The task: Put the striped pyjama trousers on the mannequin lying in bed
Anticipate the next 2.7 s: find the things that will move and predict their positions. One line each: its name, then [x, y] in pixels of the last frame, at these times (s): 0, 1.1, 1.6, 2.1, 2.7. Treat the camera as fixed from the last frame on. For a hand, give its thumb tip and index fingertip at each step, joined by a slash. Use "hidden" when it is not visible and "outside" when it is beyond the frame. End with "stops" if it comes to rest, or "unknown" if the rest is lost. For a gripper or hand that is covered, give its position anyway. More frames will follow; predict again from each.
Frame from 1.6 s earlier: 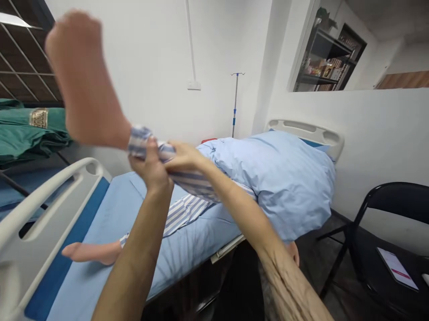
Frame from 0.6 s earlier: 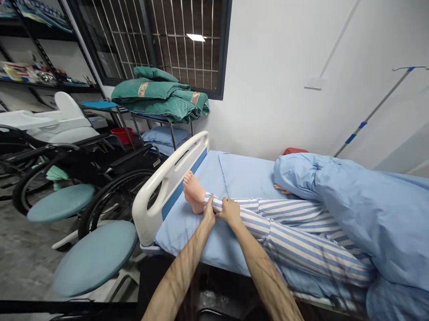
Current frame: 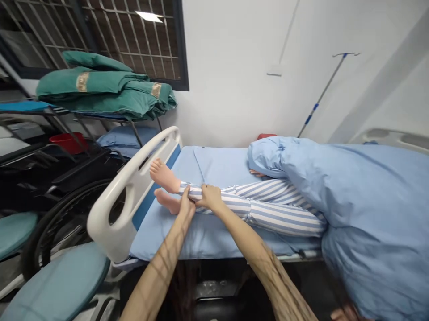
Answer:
mannequin's left leg in striped pyjamas: [241, 209] [261, 183] [226, 211] [229, 209] [276, 169]
left hand: [191, 185]/[191, 186] [223, 148]/[215, 145] [195, 204]/[193, 198] [197, 200]/[195, 192] [247, 128]/[235, 123]
right hand: [196, 203]/[202, 191] [216, 166]/[224, 154] [194, 213]/[197, 203] [194, 209]/[200, 199] [237, 147]/[246, 141]

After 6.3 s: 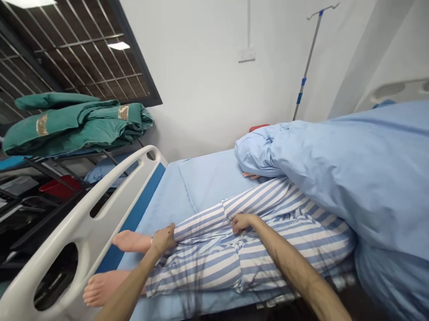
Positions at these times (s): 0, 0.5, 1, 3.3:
mannequin's right leg in striped pyjamas: [221, 217] [218, 198] [223, 187] [226, 179]
left hand: [173, 241]/[175, 227] [155, 215]/[159, 207] [184, 226]/[182, 214] [205, 216]/[201, 206]

